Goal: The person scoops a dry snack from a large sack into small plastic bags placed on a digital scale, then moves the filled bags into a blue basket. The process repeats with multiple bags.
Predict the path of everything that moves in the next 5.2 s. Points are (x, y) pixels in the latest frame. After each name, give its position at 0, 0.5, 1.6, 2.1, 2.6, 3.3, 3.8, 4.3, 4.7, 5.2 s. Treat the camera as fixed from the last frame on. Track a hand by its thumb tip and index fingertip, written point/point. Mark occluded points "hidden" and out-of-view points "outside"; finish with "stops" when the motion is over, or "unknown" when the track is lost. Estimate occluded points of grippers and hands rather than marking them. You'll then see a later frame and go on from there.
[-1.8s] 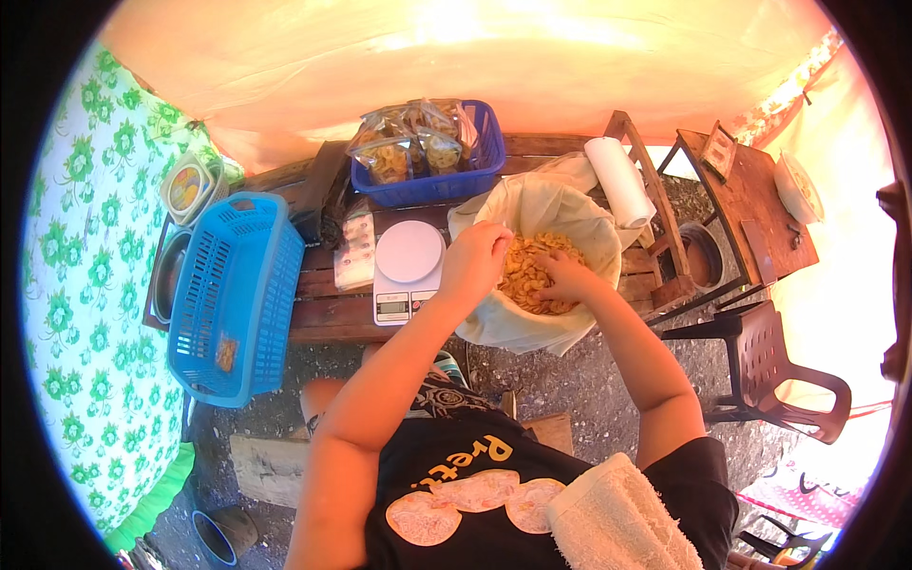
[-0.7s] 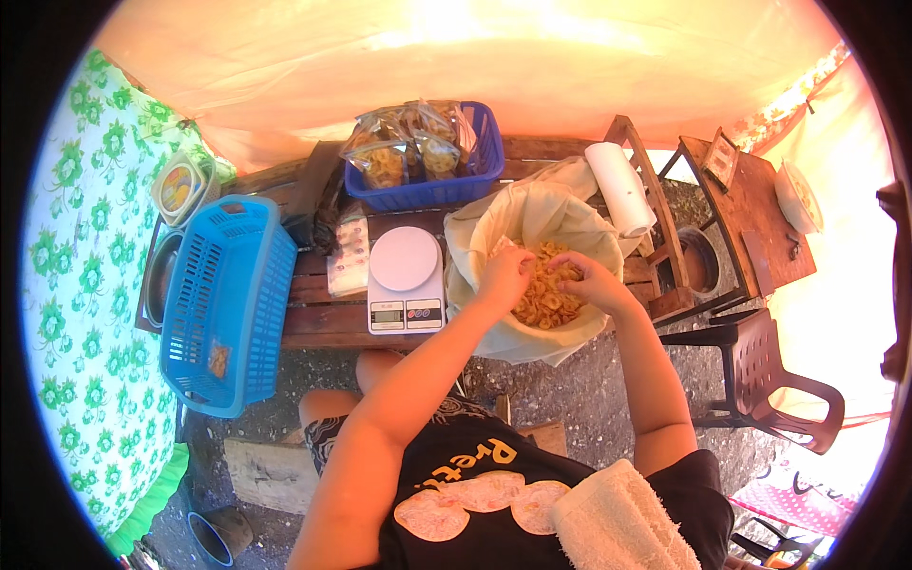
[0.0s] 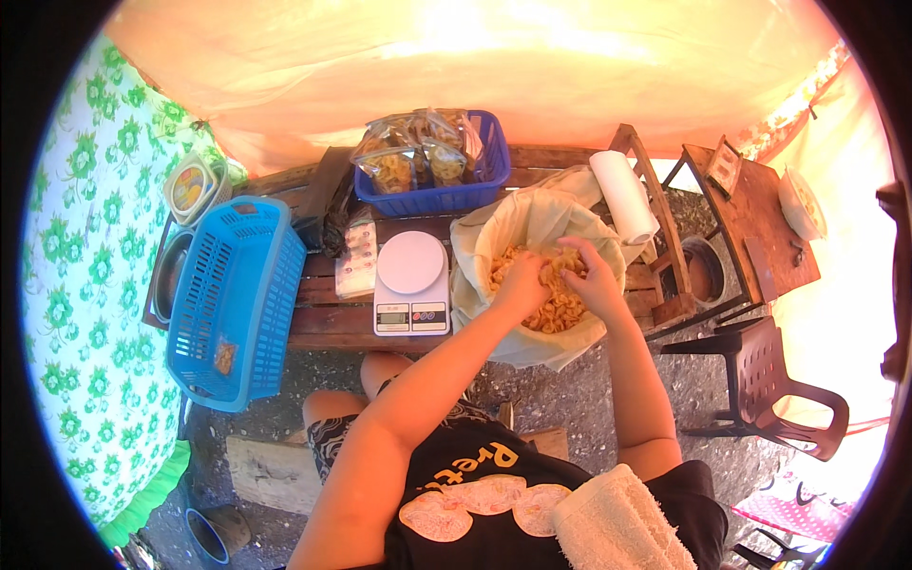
small clear plastic snack bag: (549, 271) (553, 272) (540, 277) (538, 277) (546, 274) (522, 265) (444, 247) (438, 245) (413, 264) (413, 266)
left hand: (545, 288)/(546, 262) (552, 286)/(552, 257) (533, 274)/(544, 267) (528, 263)/(540, 264) (540, 269)/(547, 254) (515, 231)/(526, 218) (414, 252)/(442, 236) (350, 305)/(361, 299) (353, 312)/(361, 304) (348, 304)/(355, 295)
right hand: (563, 273)/(560, 243) (559, 272)/(560, 248) (564, 287)/(574, 277) (550, 317)/(553, 296) (559, 272)/(559, 252) (545, 269)/(547, 262) (455, 236)/(460, 236) (428, 236)/(437, 235) (446, 257)/(452, 255) (459, 282)/(471, 266)

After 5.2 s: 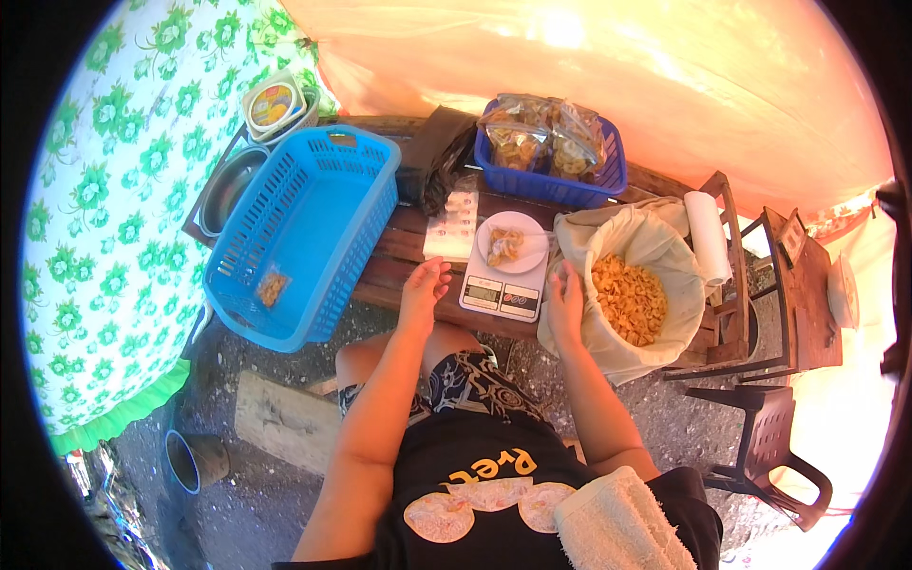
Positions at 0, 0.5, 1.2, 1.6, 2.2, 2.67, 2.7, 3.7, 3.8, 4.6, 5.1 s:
small clear plastic snack bag: (512, 245) (512, 245) (511, 323) (503, 315) (480, 333) (480, 337) (477, 340) (498, 366) (495, 364) (282, 292) (279, 292)
left hand: (435, 266)/(442, 259) (441, 268)/(448, 262) (497, 307)/(522, 298) (482, 293)/(508, 285) (463, 313)/(472, 310) (462, 329)/(473, 320) (460, 329)/(472, 321) (474, 386)/(491, 357) (471, 384)/(487, 354) (292, 310)/(291, 295) (279, 298)/(275, 283)
right hand: (553, 275)/(564, 263) (536, 252)/(540, 248) (538, 313)/(554, 301) (545, 295)/(553, 283) (508, 322)/(507, 322) (499, 330)/(500, 322) (499, 332)/(498, 323) (517, 373)/(514, 354) stops

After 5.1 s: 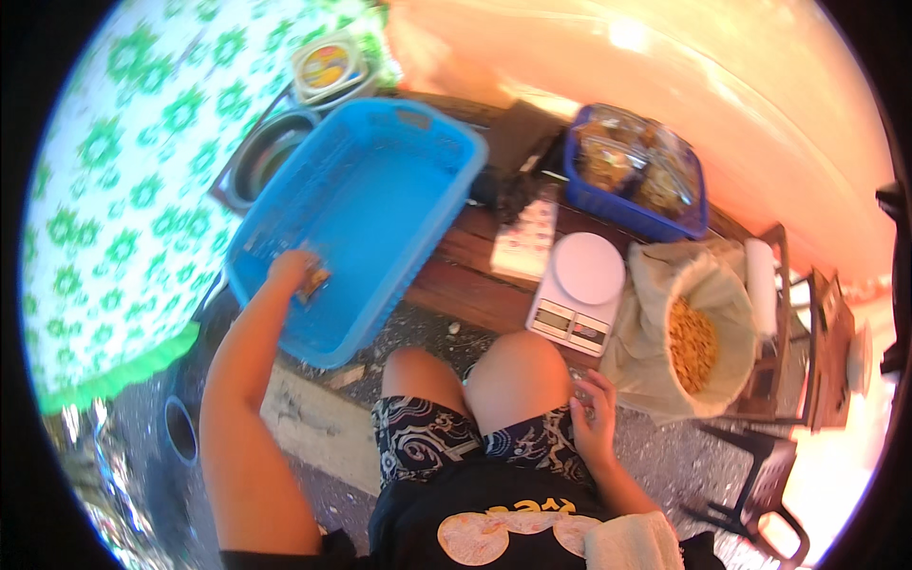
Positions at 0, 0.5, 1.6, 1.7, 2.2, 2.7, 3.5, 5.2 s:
small clear plastic snack bag: hidden hidden (580, 273) (597, 294) (626, 353) (616, 363) (673, 286) (679, 331)
left hand: (311, 283)/(307, 266) (478, 273)/(495, 260) (563, 260)/(561, 239) (565, 275)/(564, 248) (622, 344)/(606, 339) (619, 350)/(607, 351) (657, 267)/(662, 264) (681, 334)/(680, 321)
right hand: (574, 401)/(577, 384) (571, 334)/(574, 316) (601, 299)/(597, 298) (623, 305)/(615, 306) (648, 353)/(656, 343) (634, 361)/(633, 356) (675, 348)/(675, 324) (682, 375)/(672, 350)

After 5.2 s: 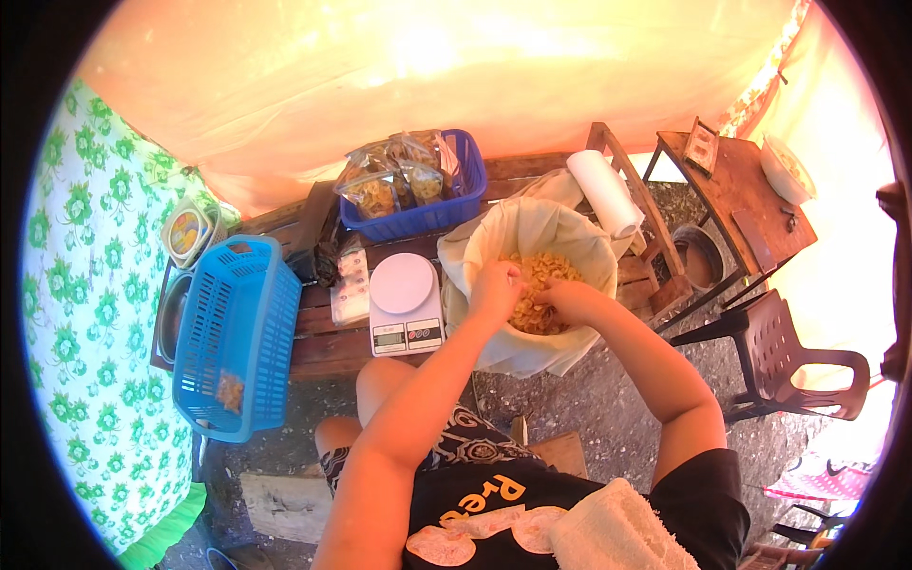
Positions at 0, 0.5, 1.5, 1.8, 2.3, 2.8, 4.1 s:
small clear plastic snack bag: (519, 285) (537, 286) (543, 285) (539, 278) (529, 271) (526, 277) (515, 282)
left hand: (521, 286)/(515, 276) (530, 290)/(530, 270) (535, 301)/(536, 272) (539, 296)/(534, 269) (522, 277)/(521, 249) (519, 284)/(520, 259) (507, 276)/(518, 252)
right hand: (561, 318)/(536, 304) (553, 292)/(551, 282) (558, 284)/(541, 265) (546, 288)/(533, 272) (553, 330)/(559, 303) (558, 330)/(550, 299) (536, 276)/(518, 265)

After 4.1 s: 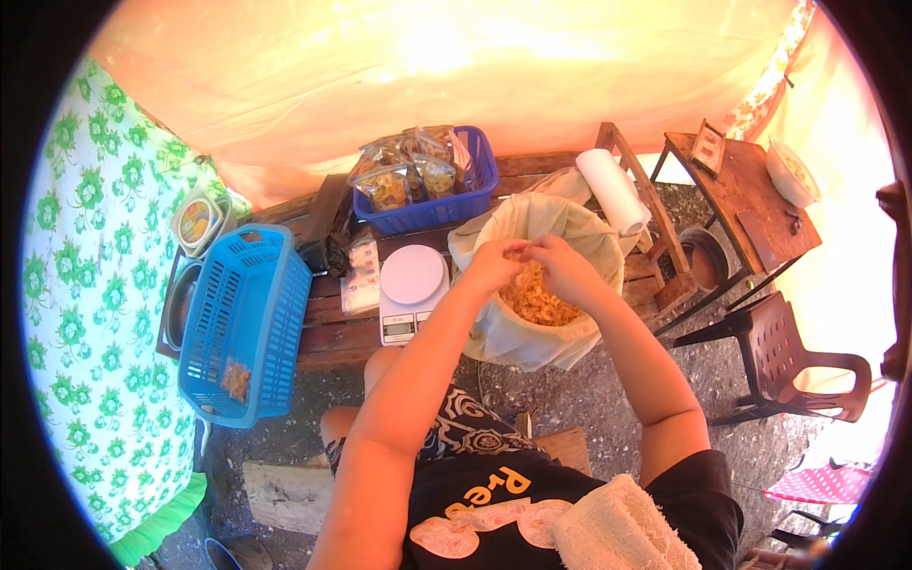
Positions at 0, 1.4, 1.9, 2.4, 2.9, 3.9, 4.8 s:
small clear plastic snack bag: (524, 275) (508, 246) (444, 276) (410, 297) (399, 278) (422, 275) (417, 284)
left hand: (517, 269)/(528, 246) (482, 248)/(494, 240) (410, 263)/(441, 258) (386, 288)/(405, 277) (360, 281)/(377, 275) (333, 323)/(341, 309) (384, 285)/(417, 287)
right hand: (545, 270)/(528, 258) (545, 211)/(543, 200) (445, 271)/(452, 258) (414, 298)/(422, 283) (392, 264)/(406, 270) (454, 314)/(471, 288) (407, 267)/(407, 270)

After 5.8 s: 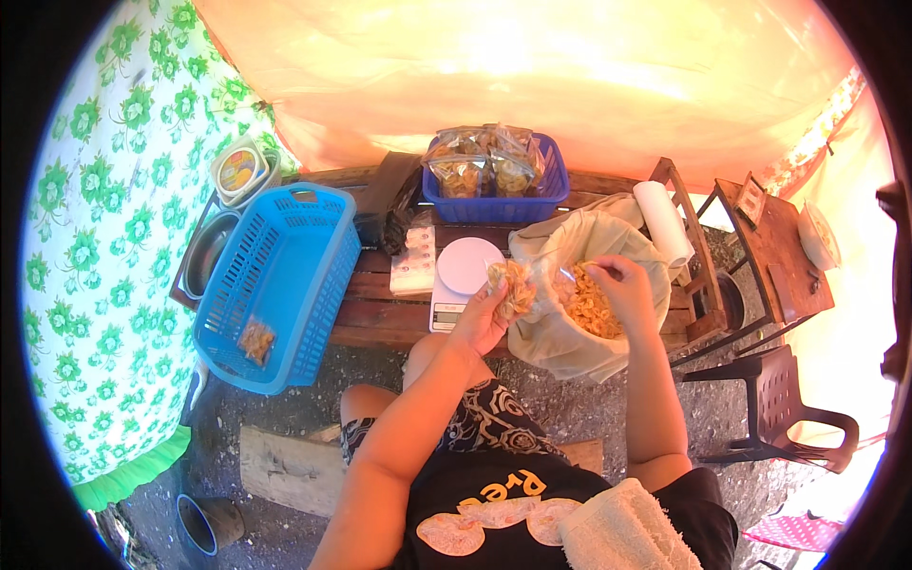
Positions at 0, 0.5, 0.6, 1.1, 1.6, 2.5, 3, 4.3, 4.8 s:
small clear plastic snack bag: (519, 285) (525, 286) (522, 284) (517, 287) (515, 284) (513, 289) (498, 290) (476, 263) (476, 263)
left hand: (502, 281)/(514, 271) (509, 282)/(520, 270) (504, 281)/(514, 268) (503, 285)/(513, 273) (495, 280)/(509, 269) (491, 284)/(505, 275) (481, 285)/(499, 276) (382, 290)/(388, 283) (401, 302)/(406, 299)
right hand: (589, 274)/(590, 269) (549, 283)/(551, 275) (547, 285)/(549, 280) (539, 291)/(539, 281) (587, 275)/(591, 269) (523, 289)/(525, 278) (587, 261)/(584, 250) (510, 324)/(526, 303) (509, 309)/(520, 297)

